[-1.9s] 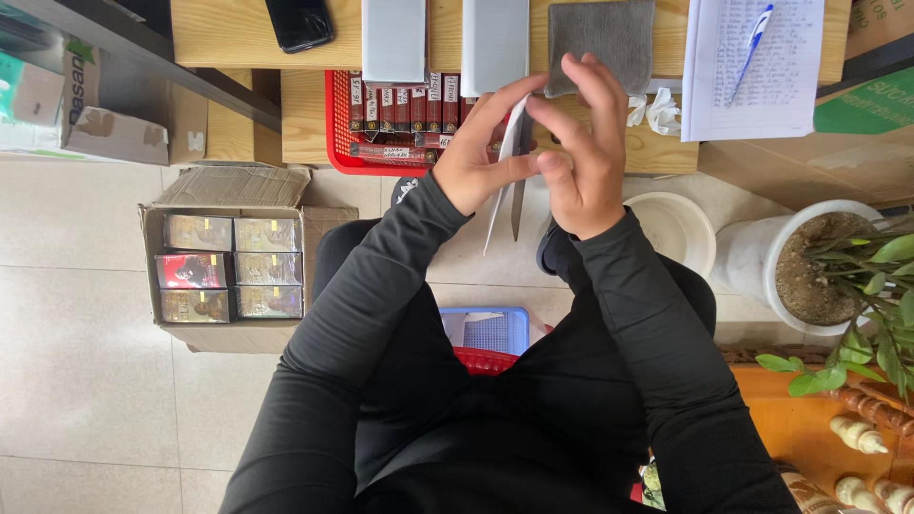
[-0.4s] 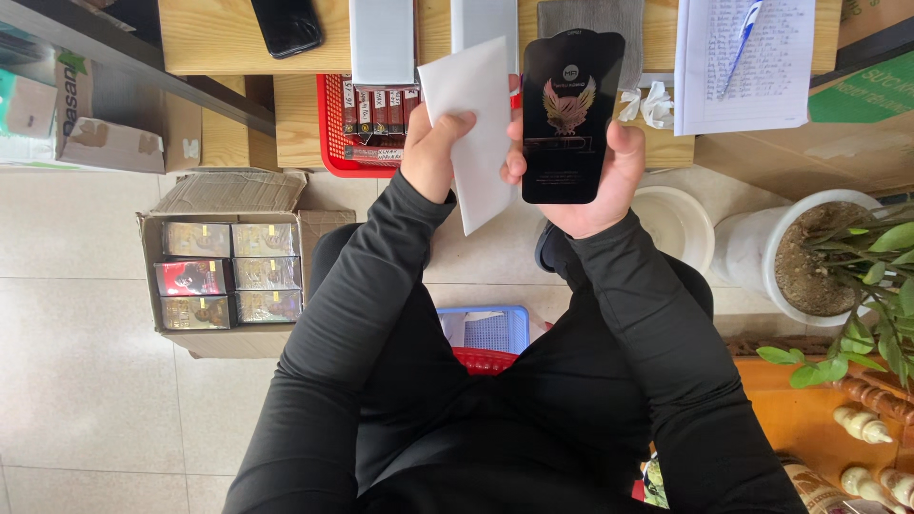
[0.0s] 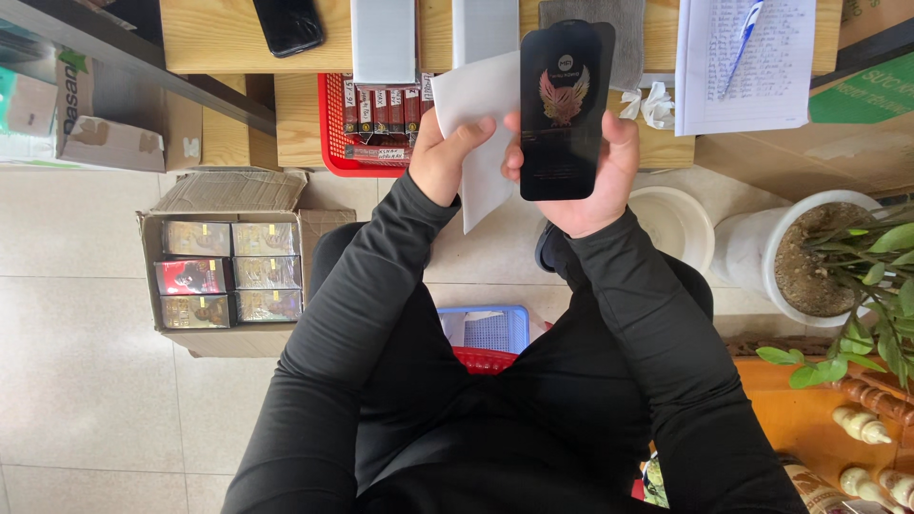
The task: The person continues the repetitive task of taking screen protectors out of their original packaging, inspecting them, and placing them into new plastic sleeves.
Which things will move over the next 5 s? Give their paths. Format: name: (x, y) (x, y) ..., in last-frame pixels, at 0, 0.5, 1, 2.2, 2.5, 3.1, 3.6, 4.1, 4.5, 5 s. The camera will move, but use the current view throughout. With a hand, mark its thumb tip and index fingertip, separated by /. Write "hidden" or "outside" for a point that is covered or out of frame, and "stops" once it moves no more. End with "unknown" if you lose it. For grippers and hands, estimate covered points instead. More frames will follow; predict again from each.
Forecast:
black screen protector with eagle print: (564, 111) (546, 115) (512, 110) (485, 130) (486, 124) (549, 192) (615, 151) (675, 115) (615, 125) (549, 109)
white plastic sleeve: (481, 137) (478, 140) (485, 105) (440, 152) (437, 145) (496, 197) (521, 197) (542, 203) (552, 225) (529, 174)
left hand: (520, 130)/(527, 122) (481, 105)/(504, 134) (512, 137)/(503, 64) (440, 110)/(522, 106) (444, 102)/(523, 91) (517, 158)/(565, 180) (541, 169)/(554, 182) (559, 205)/(552, 207) (570, 214)/(572, 206) (543, 156)/(542, 143)
right hand: (617, 123)/(535, 108) (587, 128)/(520, 109) (509, 151)/(552, 80) (559, 127)/(533, 113) (559, 127)/(530, 116) (623, 170)/(561, 96) (708, 124)/(646, 50) (790, 69)/(694, 37) (704, 77)/(630, 39) (577, 116)/(546, 107)

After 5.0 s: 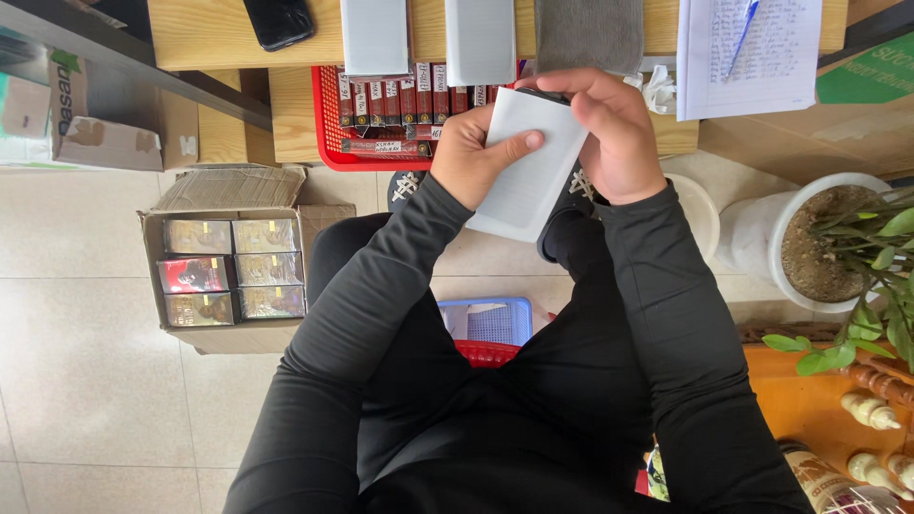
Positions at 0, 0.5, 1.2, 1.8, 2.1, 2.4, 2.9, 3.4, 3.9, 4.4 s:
white plastic sleeve: (526, 164) (523, 163) (511, 146) (502, 91) (536, 105) (551, 125) (555, 149) (507, 157) (456, 110) (466, 65)
left hand: (540, 145)/(539, 132) (540, 139)/(540, 122) (517, 112)/(514, 100) (449, 68)/(459, 81) (509, 98)/(482, 123) (531, 121)/(509, 134) (544, 150)/(546, 157) (487, 87)/(463, 130) (392, 34)/(399, 85) (420, 34)/(409, 64)
right hand: (572, 102)/(541, 93) (557, 117)/(551, 112) (526, 135)/(532, 85) (481, 167)/(472, 157) (507, 158)/(500, 116) (576, 86)/(558, 81) (598, 64)/(620, 115) (560, 82)/(557, 131) (477, 171)/(471, 179) (497, 140)/(492, 172)

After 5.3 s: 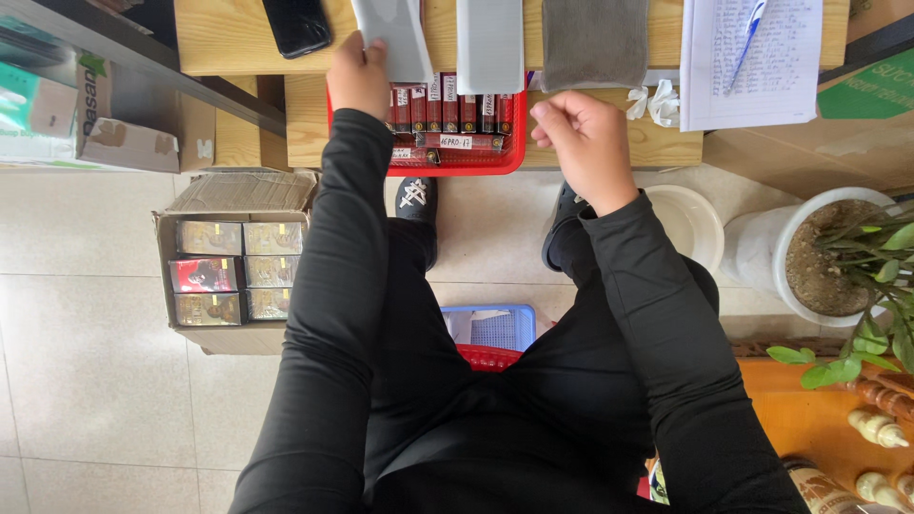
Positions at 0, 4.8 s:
white plastic sleeve: (394, 31) (393, 6)
white plastic sleeve: (490, 41) (565, 15)
right hand: (540, 115)/(534, 131) (575, 96)/(581, 118)

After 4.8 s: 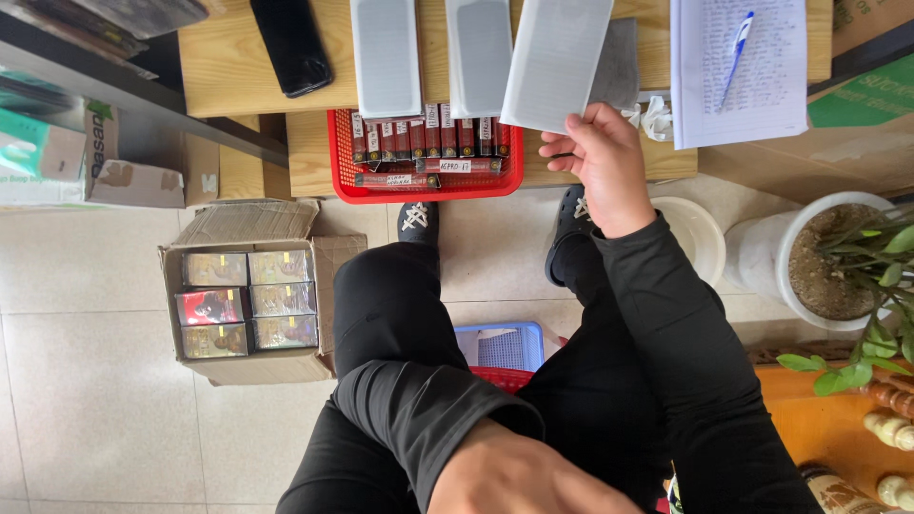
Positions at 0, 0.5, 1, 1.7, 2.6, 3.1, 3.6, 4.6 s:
black screen protector with eagle print: hidden hidden hidden hidden (492, 28) (601, 118) (660, 107) (598, 143)
white plastic sleeve: (554, 57) (558, 63) (515, 72) (488, 129) (494, 129) (564, 201) (581, 230) (568, 237)
right hand: (568, 124)/(575, 144) (572, 130)/(578, 148) (538, 152)/(543, 164) (504, 186)/(497, 190) (503, 195)/(502, 198) (658, 142)/(580, 87) (751, 70)/(684, 24) (668, 78)/(611, 61)

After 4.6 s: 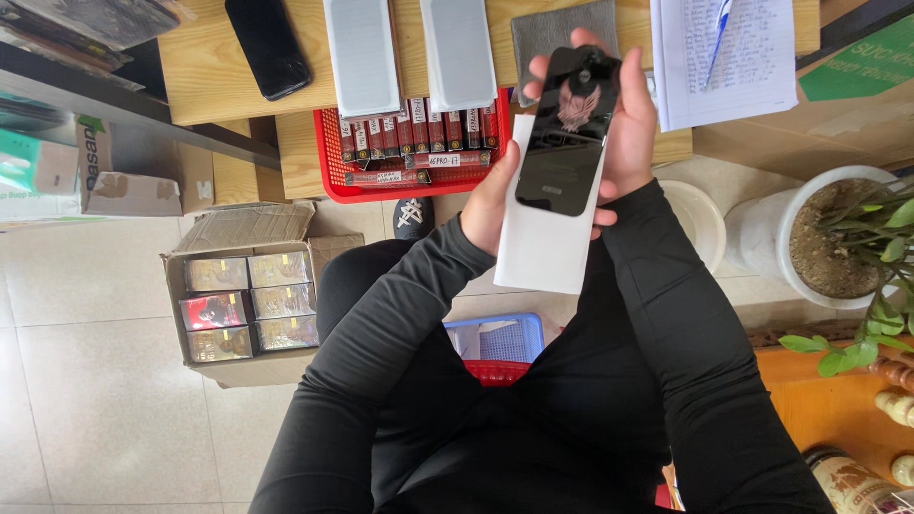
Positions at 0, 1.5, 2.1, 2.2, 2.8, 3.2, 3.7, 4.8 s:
black screen protector with eagle print: (568, 131) (497, 155) (418, 114) (418, 115) (514, 173) (475, 137) (463, 129) (508, 163)
white plastic sleeve: (544, 228) (456, 161) (388, 154) (388, 154) (480, 149) (443, 160) (428, 148) (478, 127)
left hand: (511, 152)/(601, 168) (462, 121)/(512, 107) (362, 90)/(445, 85) (363, 88)/(443, 83) (494, 138)/(537, 142) (437, 104)/(499, 113) (411, 97)/(456, 78) (482, 126)/(540, 135)
right hand: (635, 60)/(577, 46) (522, 176)/(501, 105) (452, 268)/(415, 213) (452, 273)/(415, 218) (552, 178)/(521, 108) (516, 216)/(500, 131) (473, 249)/(430, 191) (540, 149)/(542, 64)

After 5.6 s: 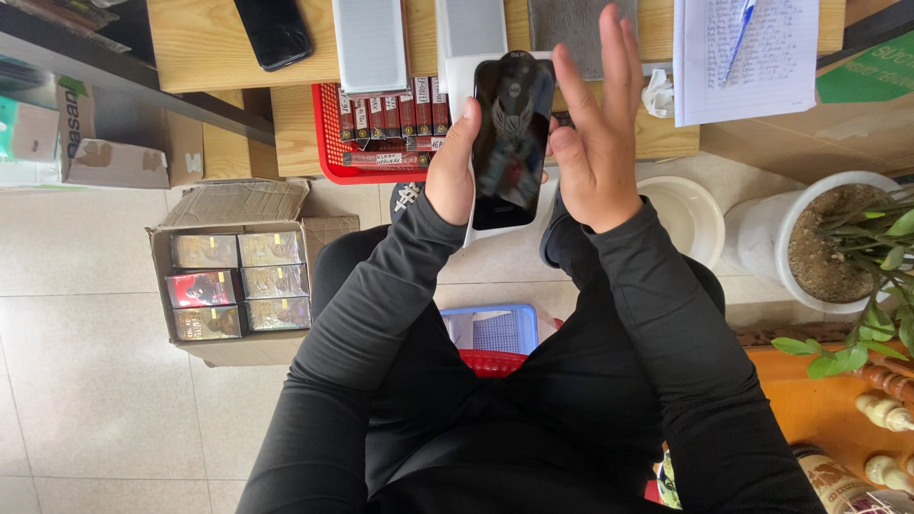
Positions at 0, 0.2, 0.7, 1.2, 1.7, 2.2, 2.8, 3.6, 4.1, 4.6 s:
black screen protector with eagle print: (510, 141) (497, 130) (404, 85) (434, 87) (418, 86) (447, 94) (459, 98) (504, 174) (523, 151) (579, 136)
white plastic sleeve: (464, 93) (446, 87) (409, 175) (418, 143) (423, 167) (437, 165) (440, 138) (493, 153) (506, 152) (494, 136)
left hand: (473, 107)/(542, 113) (453, 95)/(503, 74) (341, 64)/(423, 33) (371, 63)/(462, 43) (349, 65)/(428, 34) (386, 68)/(474, 58) (411, 63)/(485, 75) (534, 148)/(540, 84) (552, 168)/(536, 83) (502, 115)/(490, 50)
right hand: (563, 139)/(560, 59) (553, 149)/(540, 71) (503, 214)/(468, 153) (483, 241)/(448, 174) (509, 212)/(487, 138) (488, 240)/(463, 170) (486, 256)/(459, 185) (545, 179)/(519, 114) (527, 138)/(540, 66) (653, 80)/(591, 42)

